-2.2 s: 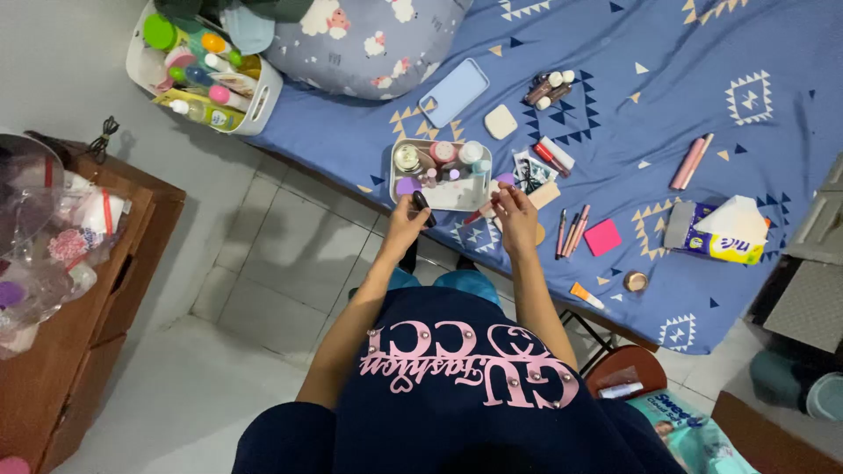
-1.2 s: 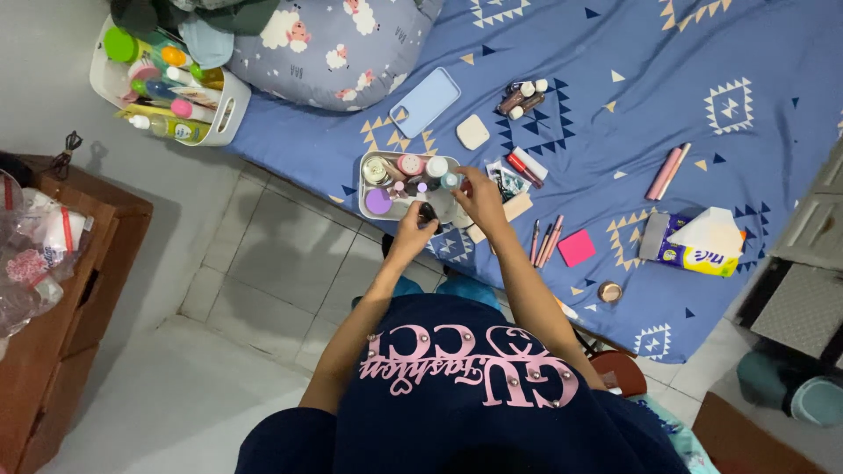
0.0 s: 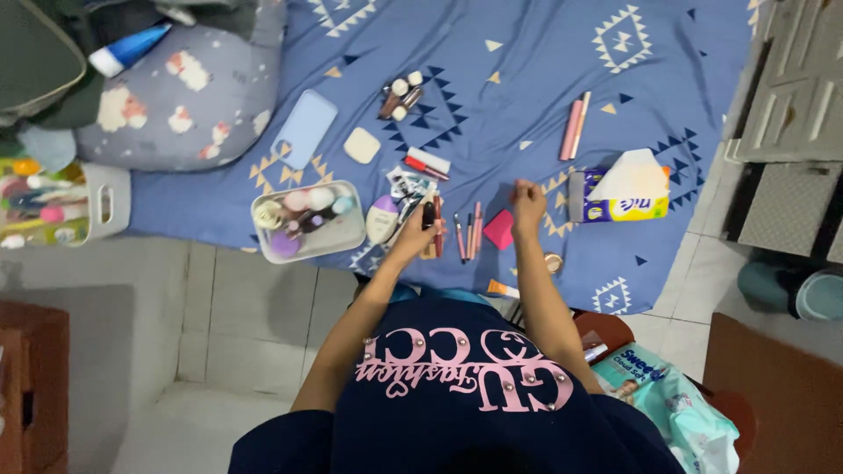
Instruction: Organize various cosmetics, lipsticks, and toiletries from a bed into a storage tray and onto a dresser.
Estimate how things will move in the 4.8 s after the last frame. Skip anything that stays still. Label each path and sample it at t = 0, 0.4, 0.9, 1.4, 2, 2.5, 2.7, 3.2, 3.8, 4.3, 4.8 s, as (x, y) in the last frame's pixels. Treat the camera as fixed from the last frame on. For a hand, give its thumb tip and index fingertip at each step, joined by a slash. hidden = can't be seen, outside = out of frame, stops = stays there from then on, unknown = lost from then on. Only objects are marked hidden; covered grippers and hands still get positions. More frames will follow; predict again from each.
black cosmetic tube: (428, 215) (483, 180) (506, 181) stops
slim reddish-brown lip crayon: (439, 224) (487, 174) (513, 185) stops
pink mascara tube: (570, 129) (570, 121) (551, 113) (479, 126) (464, 147) stops
rose-gold tube with white end: (581, 124) (580, 114) (561, 111) (504, 107) (491, 138) stops
small brown bottle with white cap: (408, 101) (408, 101) (428, 78) (449, 138) (376, 225) (316, 231) stops
small brown bottle with white cap: (393, 97) (393, 97) (417, 72) (452, 120) (360, 290) (299, 314) (286, 312) (295, 300) (301, 271) (294, 256) (292, 256)
small brown bottle with white cap: (412, 82) (412, 82) (428, 64) (457, 114) (342, 279) (295, 324) (284, 322) (291, 311) (325, 266) (353, 242) (328, 239)
left hand: (441, 220)/(440, 202) (487, 186)/(483, 175) (438, 86)/(403, 48) (461, 142)/(444, 118) (356, 266)/(362, 261) (275, 295)/(282, 294) (261, 291)/(269, 290) (275, 279)/(281, 272) (311, 276)/(300, 255) (301, 263)/(297, 250) (302, 265)/(291, 250)
right hand: (522, 178)/(516, 183) (561, 143)/(580, 128) (543, 128)/(551, 130) (485, 126)/(494, 110) (379, 233)/(369, 217) (324, 252)/(308, 243) (316, 255)/(298, 244) (313, 254)/(305, 246) (321, 252)/(322, 239) (346, 249)/(351, 233) (325, 248)/(322, 236)

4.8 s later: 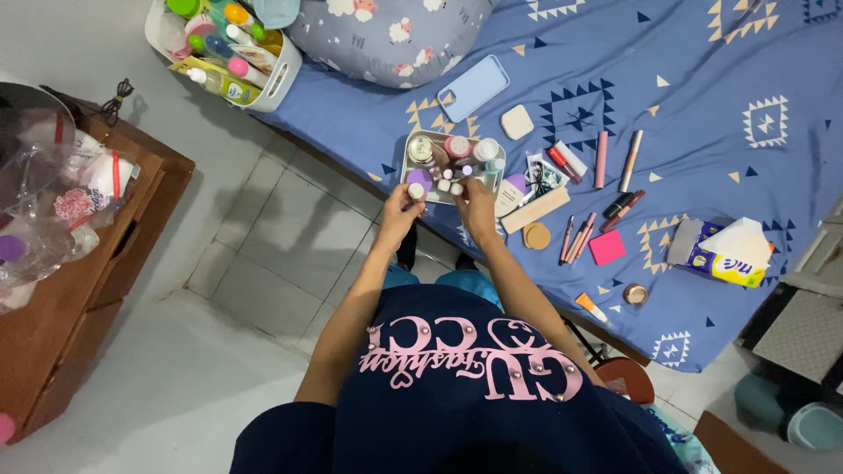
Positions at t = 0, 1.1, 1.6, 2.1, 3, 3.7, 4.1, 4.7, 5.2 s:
black cosmetic tube: (618, 205) (618, 205) (618, 205) (618, 205) (605, 191) (477, 180) (471, 164) hidden hidden
slim reddish-brown lip crayon: (623, 211) (623, 211) (623, 211) (623, 211) (615, 195) (545, 186) (542, 192) (537, 212) (532, 213)
small brown bottle with white cap: (415, 192) (436, 183) stops
small brown bottle with white cap: (457, 190) (484, 186) (458, 183) stops
left hand: (424, 203)/(420, 186) (440, 194)/(441, 179) (416, 191)/(416, 181) (449, 198)/(452, 190) (546, 208)/(546, 209) (484, 194)/(482, 179) (472, 182)/(473, 172) (480, 182)/(470, 170) (467, 179)/(466, 168)
right hand: (455, 195)/(459, 182) (481, 192)/(493, 177) (460, 189)/(463, 175) (512, 195)/(511, 194) (598, 194)/(606, 199) (536, 185)/(531, 181) (533, 191)/(529, 186) (546, 191)/(528, 190) (538, 200)/(532, 194)

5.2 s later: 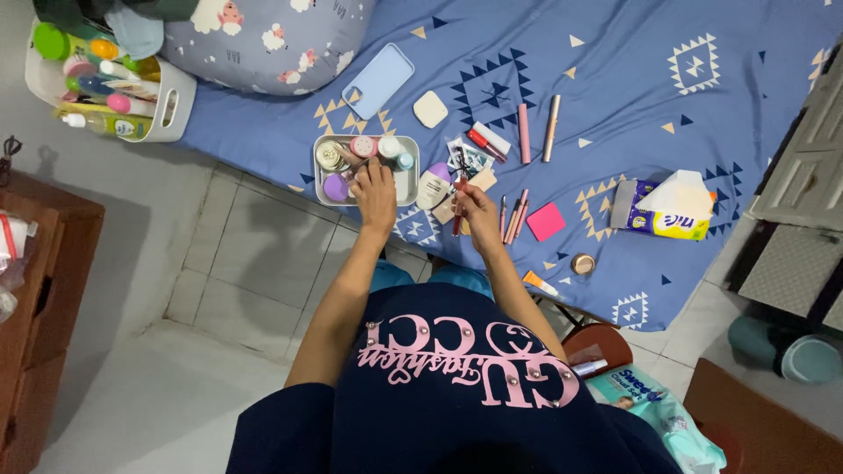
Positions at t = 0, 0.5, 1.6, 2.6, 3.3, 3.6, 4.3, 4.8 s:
slim reddish-brown lip crayon: (460, 205) (510, 194) (402, 179) (396, 178) (396, 178) (396, 178) hidden hidden
lip tint with red cap: (485, 145) (485, 145) (485, 145) (485, 145) (481, 135) (496, 145) (508, 258) (554, 387)
white rectangular lipstick tube: (493, 138) (493, 138) (493, 138) (493, 138) (489, 136) (505, 155) (509, 268) (542, 390)
left hand: (387, 181)/(383, 170) (442, 226)/(442, 219) (387, 206)/(385, 203) (432, 212)/(431, 218) (439, 209)/(437, 209) (440, 209)/(442, 209) (471, 242)/(470, 246) (519, 330)/(517, 335)
right hand: (460, 193)/(455, 187) (522, 182)/(521, 178) (395, 183)/(400, 171) (498, 159)/(498, 154) (482, 140)/(489, 131) (500, 137)/(496, 136) (521, 259)/(517, 254) (561, 394)/(558, 390)

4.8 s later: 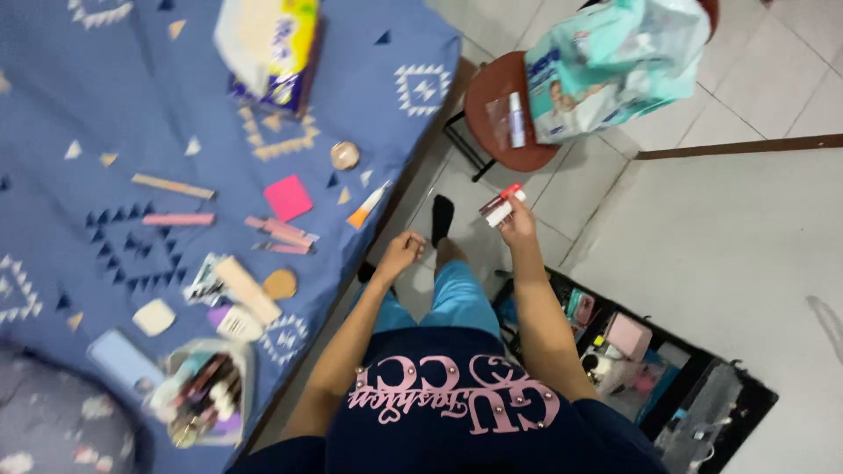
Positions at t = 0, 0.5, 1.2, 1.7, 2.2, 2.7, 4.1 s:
lip tint with red cap: (501, 198) (510, 107) (506, 105) (512, 113) stops
white rectangular lipstick tube: (504, 208) (518, 108) (519, 102) (500, 131) (369, 211) (347, 174) (322, 178)
small orange and white squeeze tube: (367, 205) (367, 205) (367, 205) (367, 205) (367, 205) (367, 205) (214, 376)
left hand: (419, 237)/(425, 240) (492, 139)/(497, 127) (480, 156)/(487, 140) (443, 188)/(451, 179) (361, 281)/(364, 268) (336, 322)/(336, 306) (267, 396)/(264, 380)
right hand: (513, 189)/(509, 189) (507, 113)/(516, 108) (512, 110)/(522, 101) (494, 131)/(506, 133) (378, 204)/(378, 199) (368, 167)/(378, 156) (202, 394)/(192, 391)

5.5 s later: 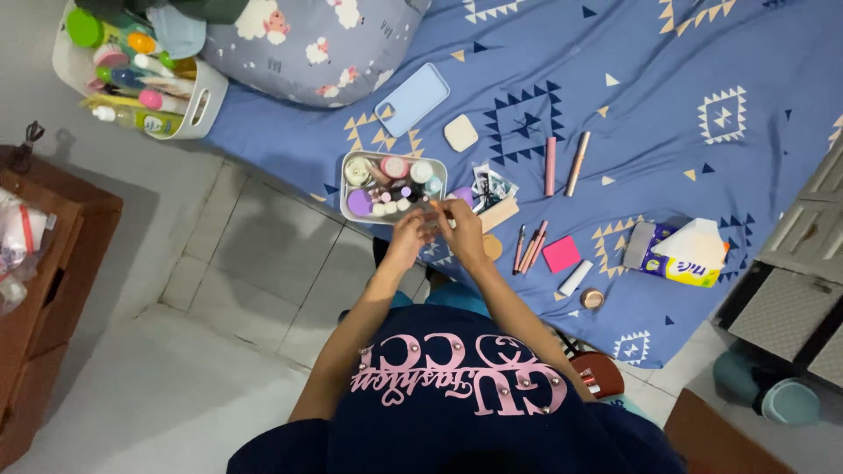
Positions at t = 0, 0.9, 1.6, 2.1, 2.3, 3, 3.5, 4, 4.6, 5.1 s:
pink mascara tube: (551, 166) (551, 166) (551, 166) (551, 166) (551, 166) (551, 166) (558, 169) (442, 232) (375, 232) (397, 219)
rose-gold tube with white end: (577, 163) (577, 163) (577, 163) (577, 163) (577, 163) (577, 163) (571, 163) (452, 233) (434, 225) (420, 216)
small orange and white squeeze tube: (440, 212) (436, 190) (442, 190) (435, 198) (438, 205) (426, 200) stops
left hand: (419, 214)/(424, 206) (424, 204)/(429, 198) (430, 201)/(429, 193) (430, 199)/(430, 191) (424, 199)/(428, 191) (430, 207)/(429, 197) (425, 228)/(431, 221) (455, 238)/(458, 229) (388, 241)/(387, 221) (401, 224)/(394, 214)
right hand: (437, 209)/(438, 201) (429, 186)/(434, 174) (435, 189)/(437, 171) (451, 194)/(450, 178) (432, 212)/(444, 198) (469, 201)/(472, 195) (546, 187)/(571, 165) (454, 263)/(466, 235) (434, 234)/(442, 222) (414, 224)/(415, 211)

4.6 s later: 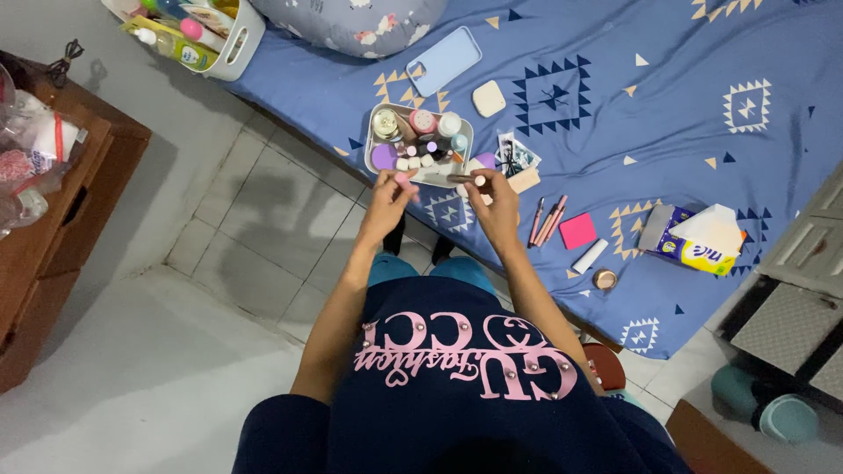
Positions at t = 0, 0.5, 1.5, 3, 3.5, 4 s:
pink mascara tube: (404, 183) (427, 173) (437, 175) (458, 122) stops
rose-gold tube with white end: (465, 179) (450, 171) (446, 177) (470, 125) stops
left hand: (418, 190)/(419, 171) (432, 175)/(427, 163) (438, 178)/(429, 167) (400, 137)/(401, 126) (454, 210)/(463, 202) (485, 229)/(490, 224)
right hand: (467, 183)/(476, 172) (445, 176)/(448, 162) (440, 184)/(441, 170) (513, 184)/(514, 178) (546, 227)/(551, 231) (527, 225)/(539, 224)

